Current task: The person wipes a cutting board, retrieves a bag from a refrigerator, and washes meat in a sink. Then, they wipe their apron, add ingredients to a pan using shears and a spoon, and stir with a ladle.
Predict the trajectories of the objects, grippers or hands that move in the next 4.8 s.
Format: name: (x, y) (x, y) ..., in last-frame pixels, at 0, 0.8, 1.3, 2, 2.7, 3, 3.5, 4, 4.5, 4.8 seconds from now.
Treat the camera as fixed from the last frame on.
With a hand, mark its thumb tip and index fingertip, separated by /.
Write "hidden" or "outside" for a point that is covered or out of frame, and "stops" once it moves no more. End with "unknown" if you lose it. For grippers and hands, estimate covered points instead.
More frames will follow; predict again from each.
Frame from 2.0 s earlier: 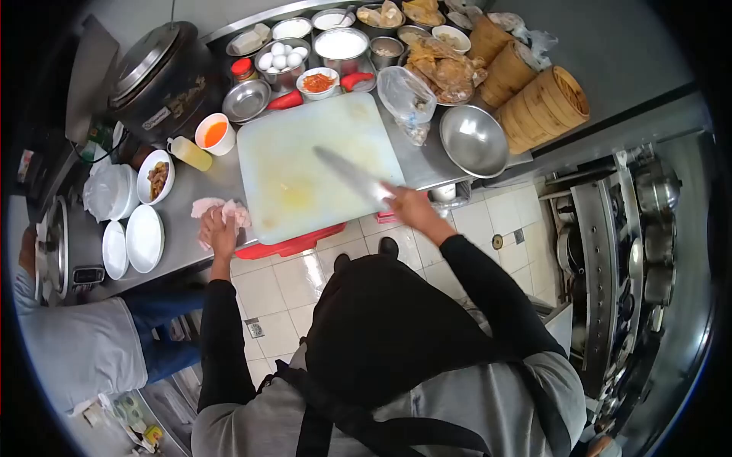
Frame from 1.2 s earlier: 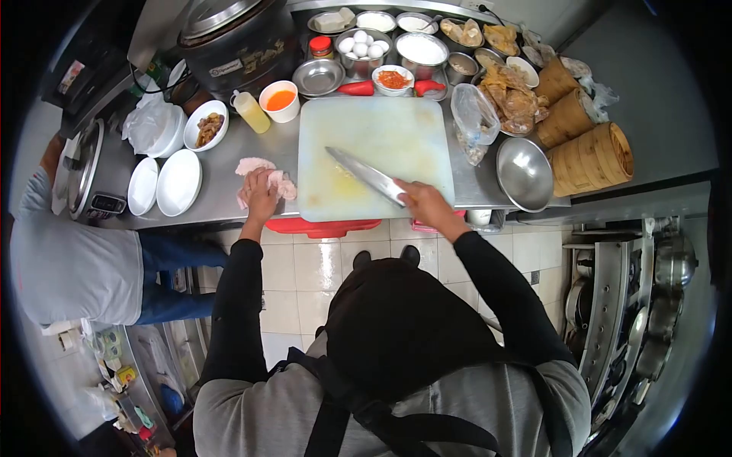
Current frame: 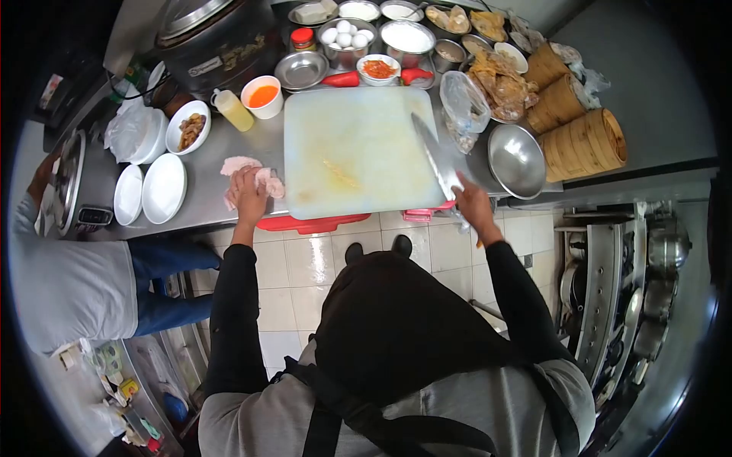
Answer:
chef's knife with yellow handle: (444, 174) (500, 227) (528, 275) (549, 267) (529, 286) (502, 257) (444, 224) (357, 217) (320, 220) (374, 212)
pink cloth: (252, 179) (334, 99) (437, 177) (472, 171) (453, 239) (369, 287) (246, 200) (254, 178) (253, 179) (257, 169)
left hand: (262, 183)/(259, 170) (334, 104)/(327, 88) (426, 199)/(437, 192) (478, 179)/(485, 171) (440, 248)/(446, 237) (364, 288)/(361, 271) (261, 208)/(251, 195) (263, 183)/(262, 168) (223, 188)/(225, 176) (259, 171)/(247, 157)
right hand: (450, 190)/(453, 174) (503, 246)/(509, 232) (530, 293)/(533, 282) (550, 284)/(552, 273) (531, 299)/(529, 296) (513, 270)/(508, 257) (449, 241)/(452, 220) (362, 234)/(369, 211) (325, 232)/(327, 211) (379, 229)/(378, 203)

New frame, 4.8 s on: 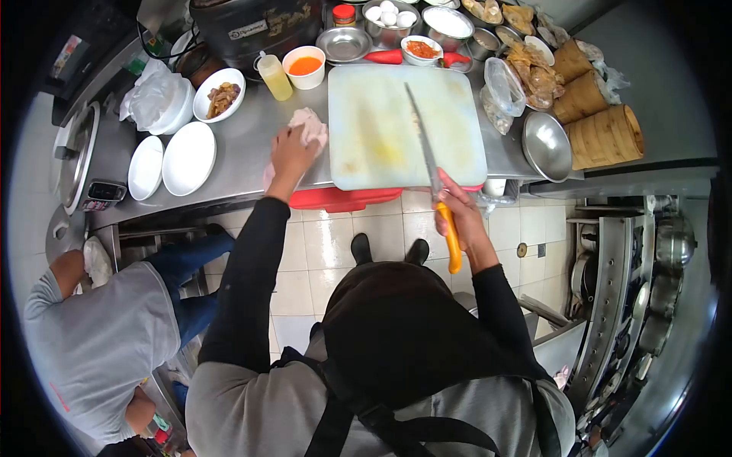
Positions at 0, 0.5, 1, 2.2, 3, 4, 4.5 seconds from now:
chef's knife with yellow handle: (435, 181) (511, 228) (555, 241) (549, 270) (537, 250) (561, 257) (544, 292)
pink cloth: (301, 137) (368, 153) (302, 167) (518, 218) (545, 234) (556, 258) (557, 226)
left hand: (304, 138)/(290, 124) (382, 184)/(394, 171) (298, 180)/(295, 161) (514, 214)/(524, 205) (541, 234)/(552, 235) (561, 262)/(560, 264) (562, 233)/(560, 227)
right hand: (441, 197)/(437, 173) (514, 245)/(515, 225) (554, 261)/(557, 242) (551, 278)/(549, 274) (542, 252)/(539, 246) (547, 284)/(557, 270) (533, 325)/(544, 309)

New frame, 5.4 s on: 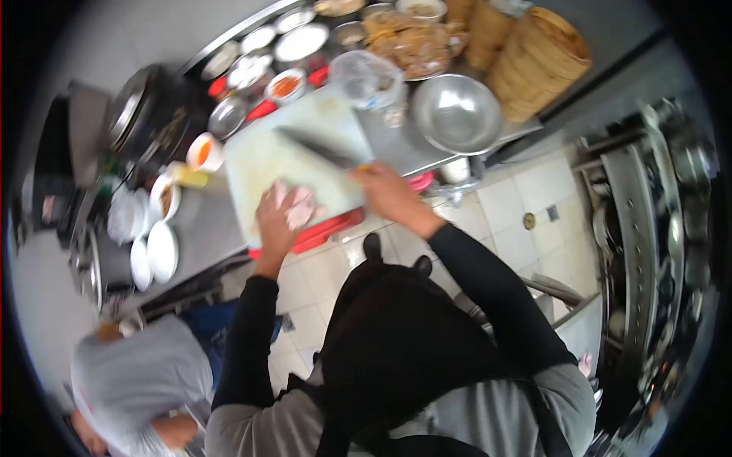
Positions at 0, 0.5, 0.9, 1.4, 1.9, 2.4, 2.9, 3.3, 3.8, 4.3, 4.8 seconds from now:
chef's knife with yellow handle: (337, 159) (313, 159) stops
pink cloth: (294, 205) (246, 182) (268, 172) (259, 178) stops
clear plastic bag of food: (369, 85) (369, 85) (366, 74) (376, 73) (428, 165) (438, 166) (408, 188) (401, 207) (427, 198) (514, 272) (600, 263)
left hand: (305, 214)/(296, 189) (249, 198)/(243, 171) (284, 167)/(268, 133) (370, 88)/(377, 81) (406, 148)/(413, 136) (433, 166)/(433, 162) (411, 177)/(415, 168) (405, 177)/(403, 170) (427, 168)/(425, 162) (503, 262)/(519, 237) (600, 259)/(597, 259)
right hand: (369, 189)/(349, 172) (408, 158)/(410, 157) (359, 87)/(372, 71) (386, 21)/(399, 5) (448, 189)/(457, 185) (430, 188)/(442, 191) (424, 184)/(417, 170) (412, 170)/(409, 168) (416, 201)/(435, 180) (544, 269)/(523, 268) (599, 267)/(614, 260)

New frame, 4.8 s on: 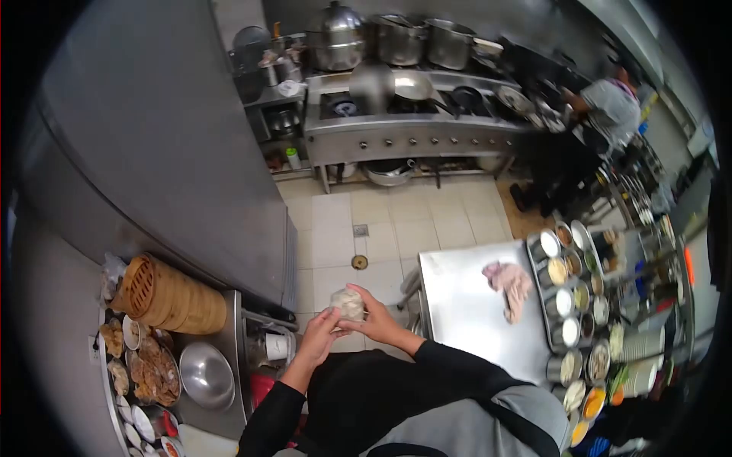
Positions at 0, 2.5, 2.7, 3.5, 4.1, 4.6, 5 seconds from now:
clear plastic bag of food: (348, 305) (202, 22) hidden hidden hidden hidden hidden
pink cloth: (509, 286) (509, 286) (509, 286) (502, 300) (347, 371) (236, 441) (189, 408)
grey refrigerator door: hidden (263, 125) (254, 63) hidden hidden hidden hidden
left hand: (338, 313)/(344, 307) (404, 147)/(372, 152) (362, 134)/(347, 133) (494, 294)/(509, 305) (352, 385)/(345, 386) (227, 437)/(224, 443) (192, 399)/(181, 403)
right hand: (343, 322)/(348, 287) (211, 21)/(193, 35) (276, 117)/(275, 122) (329, 177)/(329, 177) (229, 318)/(237, 326) (219, 348)/(221, 354) (219, 347)/(216, 345)

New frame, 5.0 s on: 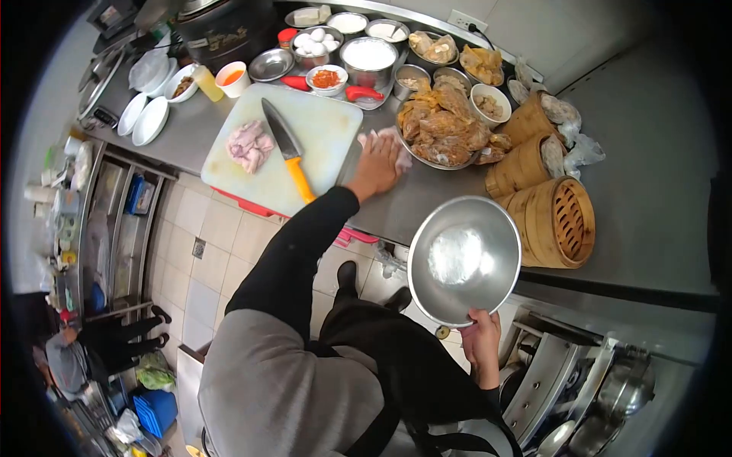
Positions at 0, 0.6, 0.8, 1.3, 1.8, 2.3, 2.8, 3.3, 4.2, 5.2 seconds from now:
pink cloth: (385, 149) (357, 225) (380, 236) (424, 244) (455, 312) (303, 273) (322, 272) (302, 333) (307, 441) (399, 185)
large steel mixing bowl: (463, 262) (500, 338) (522, 364) (506, 373) (429, 307) (411, 308) (373, 249) (278, 261) hidden hidden
left hand: (399, 165)/(396, 141) (357, 245)/(360, 230) (375, 234)/(371, 230) (412, 256)/(423, 245) (448, 327)/(455, 314) (287, 257)/(297, 246) (323, 284)/(325, 263) (275, 339)/(289, 325) outside/(283, 444) (280, 253)/(281, 245)
right hand: (474, 310)/(475, 295) (491, 379)/(497, 362) (505, 399)/(513, 385) (494, 404)/(494, 393) (453, 339)/(452, 321) (436, 337)/(433, 319) (396, 291)/(391, 286) (317, 269)/(313, 255) (258, 375)/(259, 370) (399, 209)/(404, 187)

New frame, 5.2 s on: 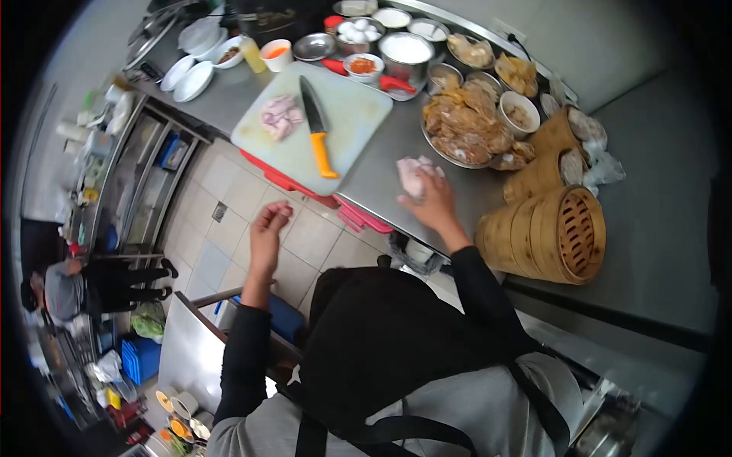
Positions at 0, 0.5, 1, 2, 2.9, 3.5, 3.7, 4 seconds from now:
pink cloth: (281, 117) (286, 115) (256, 101) (503, 335) (557, 350) (587, 343) (603, 344) (640, 332)
pink cloth: (416, 176) (430, 181) (429, 185) hidden hidden hidden hidden hidden
left hand: (285, 211)/(288, 205) (273, 122)/(270, 96) (262, 98)/(266, 87) (515, 356)/(513, 353) (565, 370)/(569, 360) (599, 354)/(601, 346) (614, 359)/(615, 351) (649, 344)/(650, 339)
right hand: (410, 196)/(418, 175) (411, 187)/(426, 172) (403, 320)/(406, 318) (453, 442)/(455, 437) outside (592, 423)/(591, 423) (602, 417)/(601, 417) (613, 407)/(613, 407)

